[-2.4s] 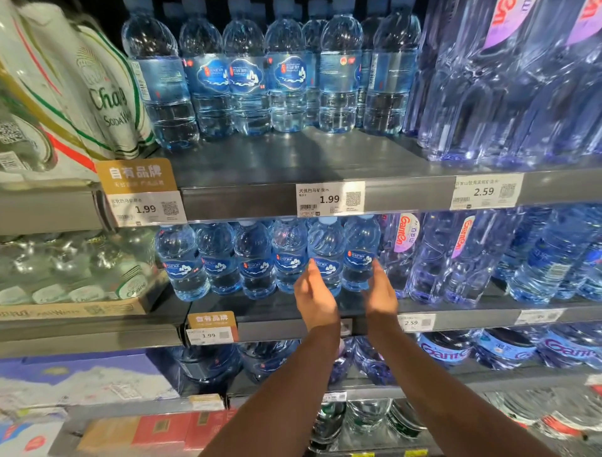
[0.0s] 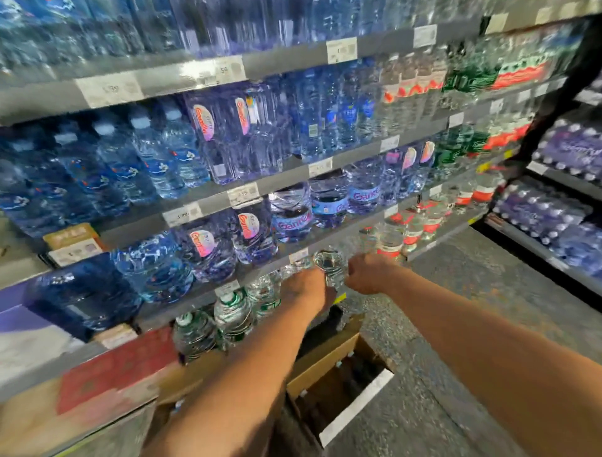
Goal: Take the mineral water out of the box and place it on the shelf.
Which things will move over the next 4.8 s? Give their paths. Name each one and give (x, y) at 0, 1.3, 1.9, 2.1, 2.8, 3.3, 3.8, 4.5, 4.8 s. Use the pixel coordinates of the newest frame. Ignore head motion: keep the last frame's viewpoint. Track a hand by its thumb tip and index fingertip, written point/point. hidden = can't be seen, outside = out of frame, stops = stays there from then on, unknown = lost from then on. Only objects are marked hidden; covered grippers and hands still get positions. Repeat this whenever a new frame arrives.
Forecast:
small blue-label water bottle: hidden hidden (350, 379) (348, 383) (341, 377) (321, 339) (293, 302) (77, 386) (16, 369)
small blue-label water bottle: hidden hidden (362, 366) (361, 373) (353, 366) (337, 324) (313, 283) (146, 340) (93, 323)
left hand: (324, 283)/(318, 281) (349, 324)/(344, 327) (357, 388)/(341, 390) (360, 389)/(348, 390) (353, 380)/(337, 385) (337, 339)/(320, 346) (313, 301)/(288, 308) (123, 375)/(92, 376) (74, 364)/(26, 369)
right hand: (350, 272)/(352, 267) (353, 305)/(355, 309) (363, 378)/(364, 371) (364, 382)/(365, 373) (351, 377)/(359, 374) (335, 344)/(337, 335) (315, 307)/(315, 289) (149, 380)/(170, 328) (101, 368)/(120, 314)

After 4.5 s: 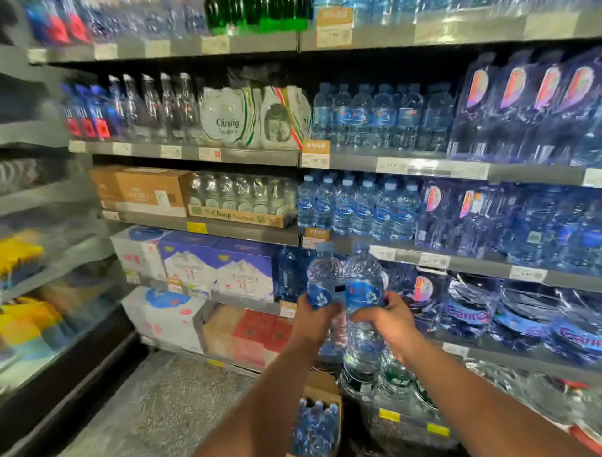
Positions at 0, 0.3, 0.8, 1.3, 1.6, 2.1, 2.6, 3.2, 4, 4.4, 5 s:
small blue-label water bottle: (325, 295) (308, 273) (313, 223) (304, 201) (306, 198) (307, 204) stops
small blue-label water bottle: (363, 296) (345, 274) (341, 221) (330, 205) (333, 202) (330, 206) (329, 210) stops
left hand: (346, 305)/(328, 298) (324, 287)/(307, 276) (325, 232)/(310, 224) (312, 208)/(299, 202) (315, 204)/(303, 197) (315, 213)/(305, 205) (316, 216)/(304, 209) (312, 222)/(297, 211) (336, 240)/(328, 237) (347, 289)/(340, 288) (454, 357)/(440, 355)
right hand: (350, 319)/(369, 303) (332, 297)/(347, 280) (336, 236)/(346, 223) (321, 215)/(341, 205) (321, 211)/(340, 201) (318, 214)/(342, 205) (319, 222)/(339, 212) (324, 222)/(344, 215) (360, 235)/(363, 237) (373, 291)/(382, 281) (467, 359)/(474, 356)

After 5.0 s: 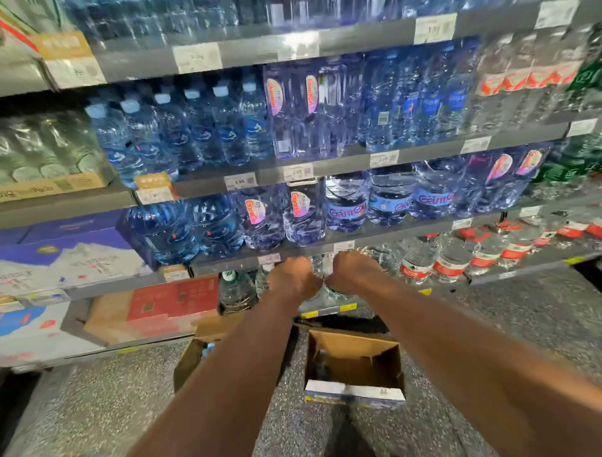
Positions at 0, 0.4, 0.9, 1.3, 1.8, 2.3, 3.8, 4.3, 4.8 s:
small blue-label water bottle: (322, 364) (322, 364) (322, 364) (322, 364) (323, 366) (330, 344) (153, 237) (169, 155) (164, 126)
left hand: (318, 277)/(307, 278) (344, 301)/(337, 298) (326, 343)/(323, 344) (323, 367)/(315, 366) (311, 359)/(310, 368) (313, 330)/(324, 345) (93, 214)/(143, 231) (110, 136)/(156, 152) (122, 116)/(158, 126)
right hand: (327, 276)/(336, 267) (359, 298)/(363, 297) (348, 340)/(349, 341) (335, 374)/(339, 379) (317, 375)/(322, 378) (323, 357)/(327, 353) (136, 259)/(157, 233) (153, 169)/(183, 151) (159, 144)/(166, 127)

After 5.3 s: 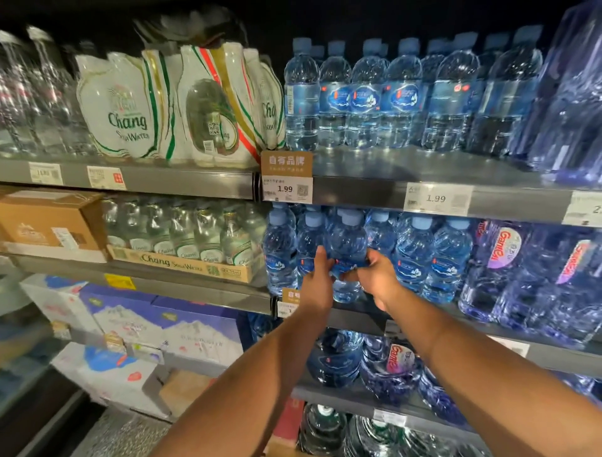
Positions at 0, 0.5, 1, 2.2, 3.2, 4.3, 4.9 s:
small blue-label water bottle: hidden hidden hidden outside outside outside (211, 449)
left hand: (323, 242)/(340, 257) (328, 258)/(335, 275) (295, 330)/(290, 335) outside outside outside outside/(218, 451)
right hand: (338, 281)/(344, 260) (344, 284)/(355, 263) (333, 324)/(340, 328) outside outside outside outside

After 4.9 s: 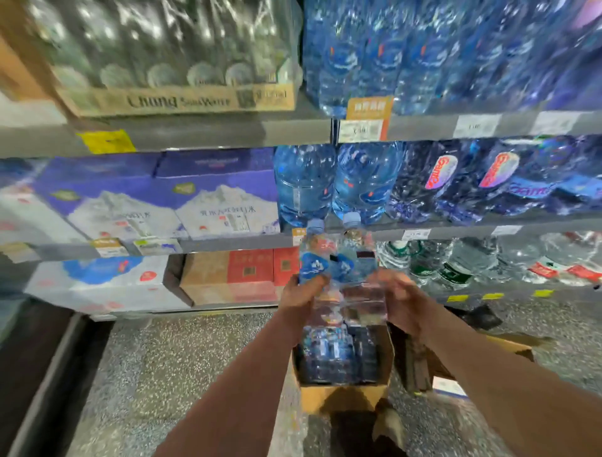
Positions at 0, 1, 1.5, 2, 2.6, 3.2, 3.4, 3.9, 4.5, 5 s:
small blue-label water bottle: (318, 270) (426, 127) (483, 65) (483, 32) (462, 50) (455, 61) (458, 58) stops
small blue-label water bottle: (358, 268) (490, 128) (537, 53) (520, 35) (501, 52) (489, 62) (496, 57) stops
left hand: (333, 274)/(317, 275) (474, 136)/(435, 118) (541, 60)/(465, 63) (516, 42)/(481, 26) (485, 62)/(455, 44) (475, 71)/(445, 58) (476, 74)/(449, 61) (455, 121)/(433, 120) (402, 181)/(380, 173) (379, 247)/(364, 242)
right hand: (355, 284)/(348, 281) (483, 119)/(462, 134) (548, 50)/(532, 57) (518, 52)/(518, 32) (498, 75)/(498, 53) (493, 77)/(505, 63) (492, 87)/(500, 71) (504, 105)/(504, 102) (440, 189)/(440, 184) (418, 252)/(420, 249)

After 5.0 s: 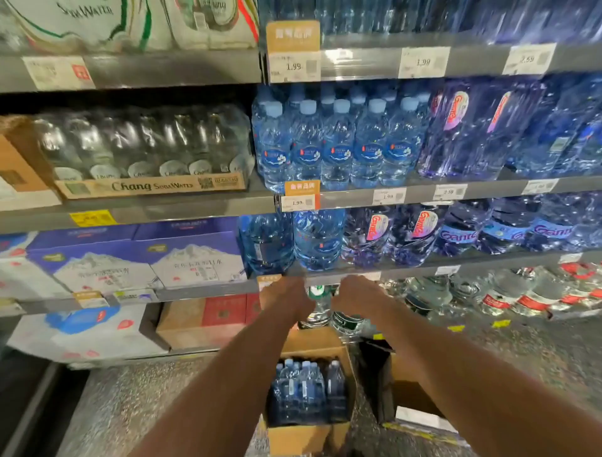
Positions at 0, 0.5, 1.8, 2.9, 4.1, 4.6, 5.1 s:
small blue-label water bottle: (288, 391) hidden (289, 386) (288, 386) (225, 275) (20, 79) outside
small blue-label water bottle: (307, 391) hidden (309, 388) (311, 388) (258, 280) (80, 72) outside
left hand: (308, 295)/(300, 289) (299, 356)/(293, 353) (300, 393)/(277, 388) (300, 389)/(279, 392) (267, 289)/(256, 270) (230, 138)/(188, 108) (305, 16)/outside
right hand: (339, 298)/(345, 295) (327, 352)/(334, 355) (296, 405)/(319, 397) (296, 407)/(314, 402) (258, 300)/(269, 287) (225, 172)/(243, 149) (304, 26)/(326, 29)

